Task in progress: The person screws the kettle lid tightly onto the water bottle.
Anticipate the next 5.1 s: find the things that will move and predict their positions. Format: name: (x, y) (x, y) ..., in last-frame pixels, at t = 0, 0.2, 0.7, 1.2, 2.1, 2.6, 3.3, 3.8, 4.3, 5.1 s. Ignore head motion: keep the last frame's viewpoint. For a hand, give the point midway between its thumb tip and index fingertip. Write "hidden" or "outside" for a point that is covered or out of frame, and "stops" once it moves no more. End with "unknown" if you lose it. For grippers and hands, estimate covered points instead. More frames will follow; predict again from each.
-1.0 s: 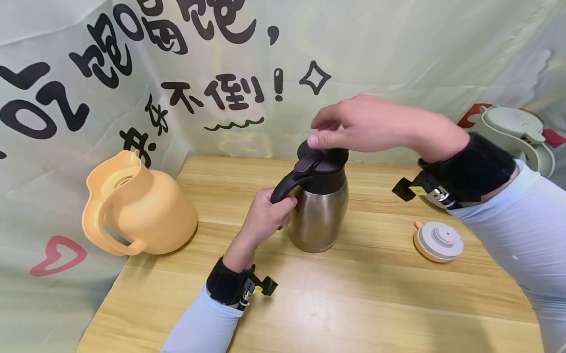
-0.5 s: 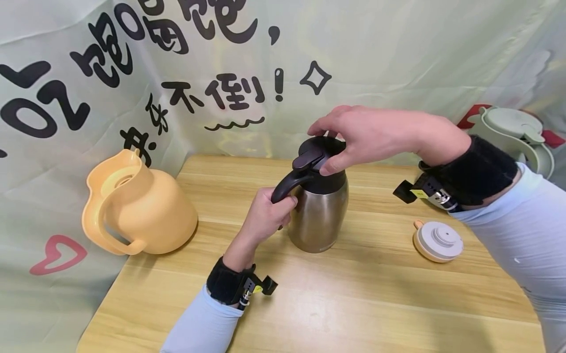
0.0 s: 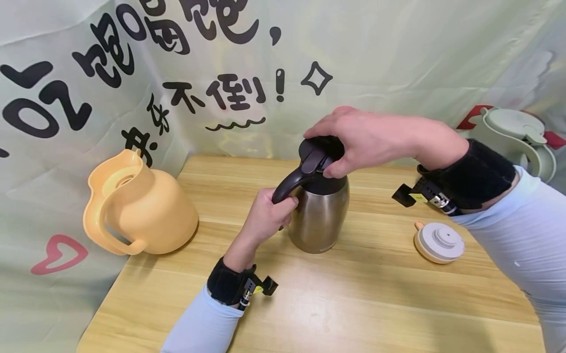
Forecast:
right hand: (322, 156) (322, 157) (320, 156) (321, 152) (324, 146) (321, 146) (327, 150) (326, 158) (325, 161) (333, 164)

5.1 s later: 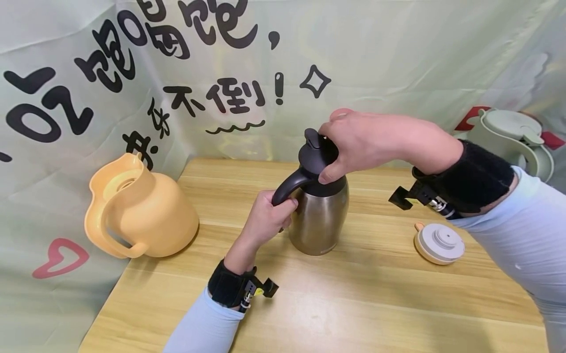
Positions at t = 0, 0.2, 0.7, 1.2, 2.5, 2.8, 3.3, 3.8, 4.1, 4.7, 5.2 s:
stainless steel thermos jug with black handle: (319, 213) (319, 213) (319, 214) (320, 214) (324, 216) (328, 216) (336, 217) (334, 215) (336, 212) (323, 198) (330, 198)
black thermos lid with lever: (317, 154) (316, 154) (319, 155) (319, 156) (323, 156) (324, 157) (322, 154) (328, 156) (328, 153) (330, 147) (329, 148)
left hand: (294, 210) (295, 210) (294, 210) (295, 208) (299, 207) (310, 210) (329, 212) (328, 218) (335, 216) (354, 210) (355, 212)
right hand: (331, 166) (333, 168) (327, 157) (326, 166) (340, 168) (339, 165) (335, 159) (343, 163) (346, 163) (347, 154) (337, 148)

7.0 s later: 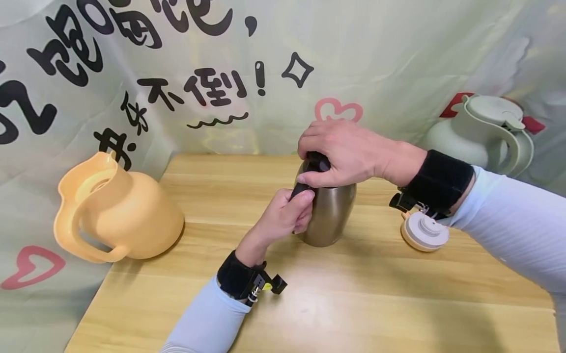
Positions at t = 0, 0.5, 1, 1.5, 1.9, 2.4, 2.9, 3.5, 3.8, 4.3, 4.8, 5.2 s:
stainless steel thermos jug with black handle: (328, 205) (329, 206) (330, 202) (332, 199) (328, 191) (328, 184) (339, 192) (359, 178) (371, 169) (382, 160) (388, 155) (388, 155)
black thermos lid with lever: (318, 160) (331, 153) (327, 148) (332, 146) (336, 140) (335, 140) (353, 135) (378, 121) (393, 113) (408, 103) (414, 100) (414, 99)
left hand: (310, 208) (309, 207) (318, 206) (334, 204) (346, 196) (337, 217) (319, 228) (318, 244) (315, 253) (312, 258) stops
right hand: (310, 172) (321, 166) (316, 157) (322, 153) (346, 148) (324, 208) (363, 196) (395, 170) (409, 158) (425, 148) (430, 142) (431, 142)

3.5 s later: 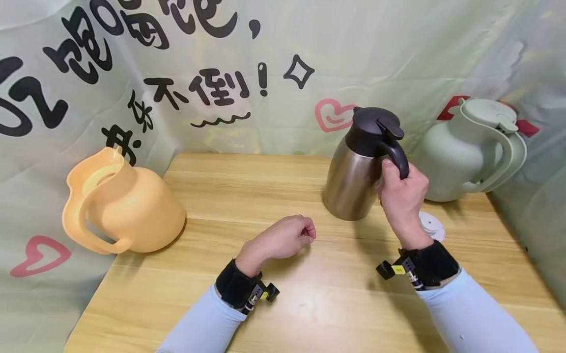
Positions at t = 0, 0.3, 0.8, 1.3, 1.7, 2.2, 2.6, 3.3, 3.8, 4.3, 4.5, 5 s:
stainless steel thermos jug with black handle: (357, 176) (369, 168) (380, 160) (385, 155) stops
black thermos lid with lever: (376, 122) (391, 114) (405, 105) (411, 101) stops
orange plastic thermos jug: (131, 206) (131, 206) (131, 206) (131, 206) (131, 206) (131, 206) (131, 206) (131, 206) (135, 204) (221, 192) (260, 200) (288, 202)
orange and white screw lid: (432, 227) (432, 227) (432, 227) (432, 227) (432, 227) (432, 227) (432, 227) (432, 227) (432, 227) (432, 227) (432, 227) (409, 229)
left hand: (317, 241) (314, 249) (310, 254) (309, 254) (309, 253) (302, 242) (261, 208) (72, 183) (99, 189) (196, 170) (239, 174) (270, 176)
right hand: (392, 169) (406, 158) (421, 149) (426, 142) (427, 143) (441, 143) (401, 179) (346, 219) (346, 220) (355, 216) (369, 210) (428, 216)

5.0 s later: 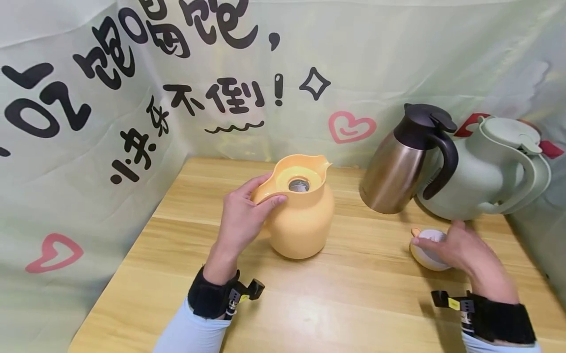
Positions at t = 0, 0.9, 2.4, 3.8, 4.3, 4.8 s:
orange plastic thermos jug: (300, 212) (308, 215) (311, 216) stops
orange and white screw lid: (430, 249) (383, 234) (306, 159) (305, 171) (307, 171) (313, 171)
left hand: (283, 185) (295, 188) (300, 187) stops
right hand: (442, 233) (390, 235) (323, 159) (323, 161) (311, 165) (324, 155)

